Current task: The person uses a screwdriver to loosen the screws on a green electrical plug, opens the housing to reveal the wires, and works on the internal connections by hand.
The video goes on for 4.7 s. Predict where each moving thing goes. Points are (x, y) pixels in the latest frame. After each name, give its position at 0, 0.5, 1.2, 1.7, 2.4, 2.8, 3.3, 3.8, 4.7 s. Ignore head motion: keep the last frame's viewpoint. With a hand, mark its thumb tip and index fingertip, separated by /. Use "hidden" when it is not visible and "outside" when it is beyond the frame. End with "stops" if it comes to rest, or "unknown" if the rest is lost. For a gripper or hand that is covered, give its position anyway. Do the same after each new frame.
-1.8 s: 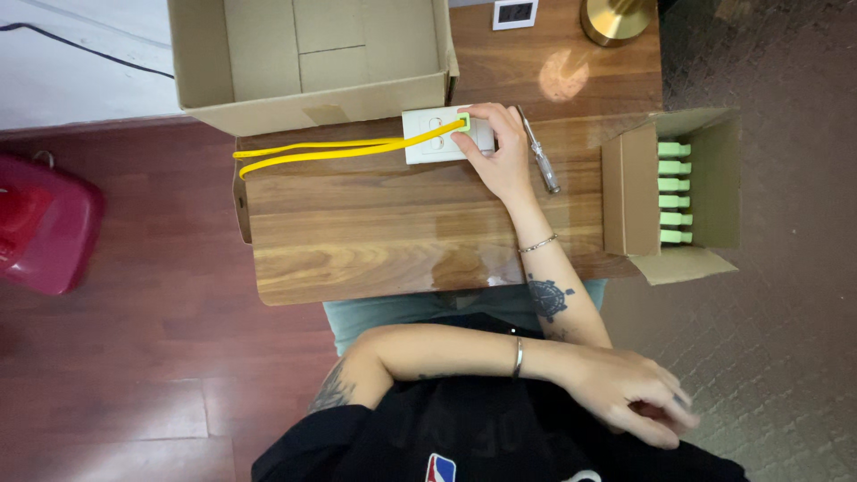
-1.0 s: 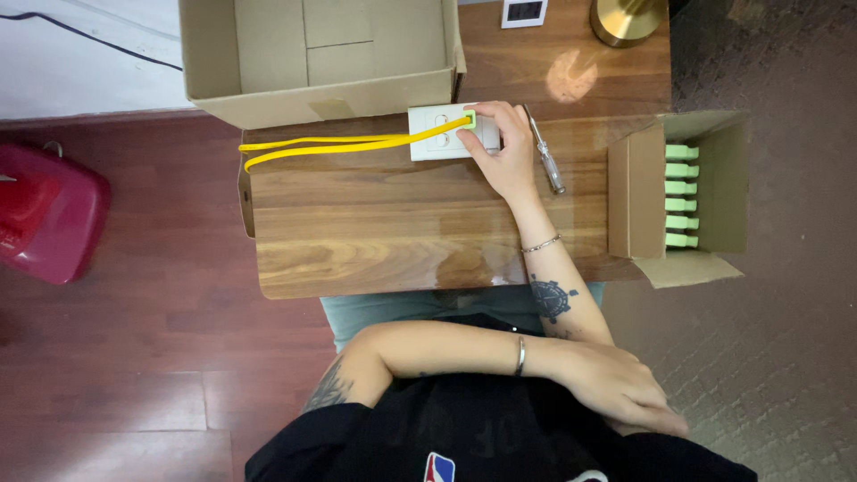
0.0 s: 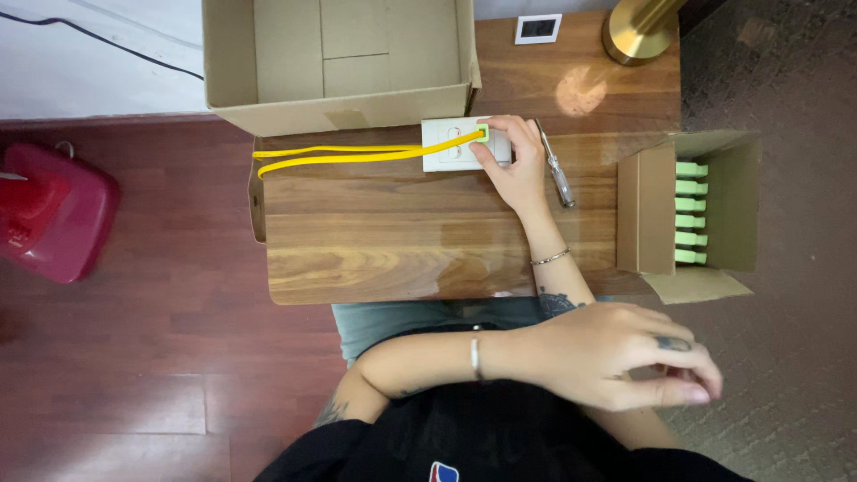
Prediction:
left hand: (696, 395)/(712, 398) (690, 480)/outside outside outside outside/(736, 460) (564, 218)/(565, 214) (462, 159)/(437, 125) (462, 158)/(448, 124) (469, 161)/(457, 125)

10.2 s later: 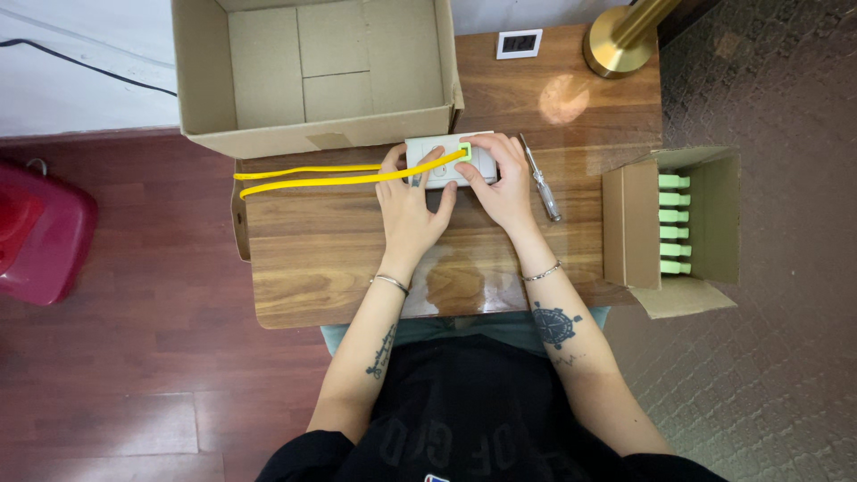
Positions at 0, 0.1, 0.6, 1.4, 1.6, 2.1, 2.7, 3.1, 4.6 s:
green plug body: (465, 151) (465, 152) (465, 152) (465, 152) (465, 152) (465, 153) (465, 155) (466, 154) (476, 219)
yellow cable: (328, 181) (328, 181) (328, 181) (328, 181) (328, 181) (328, 181) (328, 181) (328, 181) (330, 211)
left hand: (454, 182)/(442, 148) (454, 181)/(442, 147) (456, 182)/(445, 149) (439, 163)/(426, 145) (437, 164)/(425, 147) (442, 165)/(427, 142) (459, 178)/(436, 139) (459, 179)/(436, 140) (464, 245)/(472, 234)
right hand: (453, 163)/(463, 141) (453, 163)/(463, 139) (453, 161)/(462, 140) (454, 163)/(462, 140) (454, 162)/(462, 142) (454, 162)/(462, 141) (454, 165)/(462, 138) (455, 164)/(461, 143) (471, 229)/(474, 206)

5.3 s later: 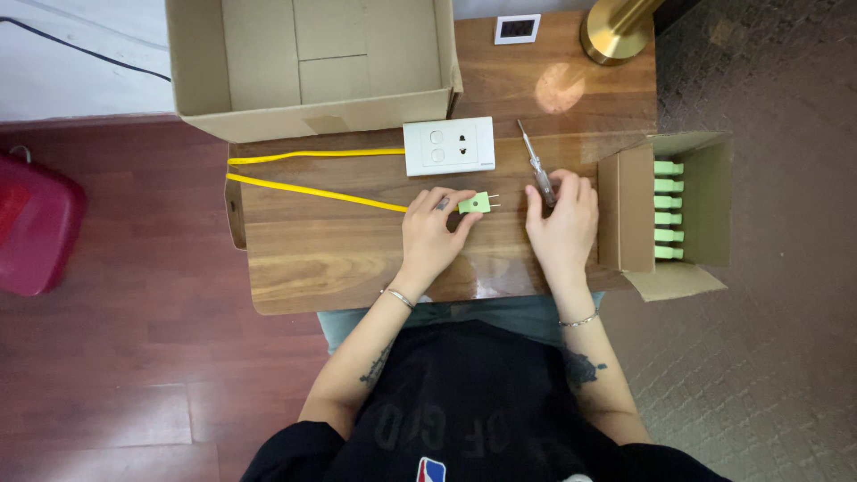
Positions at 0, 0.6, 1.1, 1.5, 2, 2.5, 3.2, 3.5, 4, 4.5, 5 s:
clear-handled screwdriver: (536, 165) (550, 182) (505, 186) (499, 183) (491, 187) (492, 189) (492, 193) (492, 187) (496, 189) (500, 195) (494, 182)
right hand: (531, 189)/(552, 177) (542, 180)/(558, 180) (496, 182)/(509, 176) (491, 179)/(505, 172) (472, 185)/(487, 178) (480, 188)/(472, 180) (479, 197)/(490, 185) (488, 196)/(491, 158) (496, 186)/(493, 180) (484, 195)/(499, 185) (492, 191)/(491, 151)

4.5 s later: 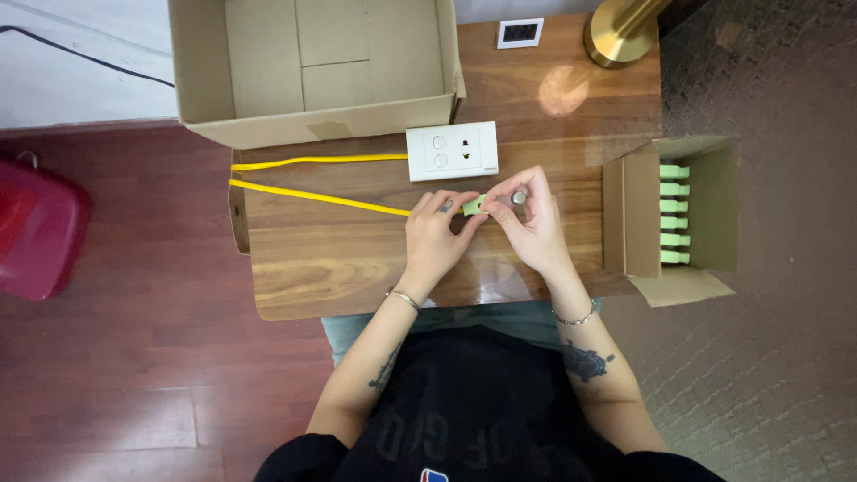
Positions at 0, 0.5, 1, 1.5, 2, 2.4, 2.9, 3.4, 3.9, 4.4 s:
clear-handled screwdriver: (505, 201) (498, 188) (498, 192) (493, 199) (497, 203) (491, 196) (494, 205) (537, 203) (546, 170) (546, 168)
right hand: (489, 201)/(503, 191) (497, 197)/(495, 157) (499, 192)/(483, 180) (481, 205)/(486, 193) (479, 211)/(495, 193) (504, 194)/(479, 180) (477, 212)/(485, 195) (525, 204)/(534, 201) (548, 188)/(544, 183) (509, 206)/(500, 196)

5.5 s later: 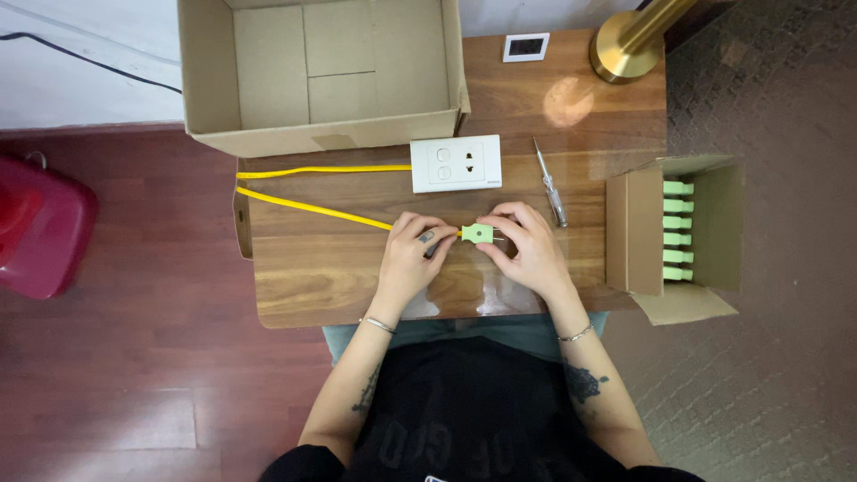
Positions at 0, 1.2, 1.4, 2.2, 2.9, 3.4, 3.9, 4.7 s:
right hand: (478, 244)/(480, 222) (510, 216)/(499, 198) (505, 219)/(491, 205) (509, 215)/(500, 208) (501, 233)/(498, 234) (517, 226)/(516, 224) (509, 233)/(507, 228) (507, 235)/(508, 236)

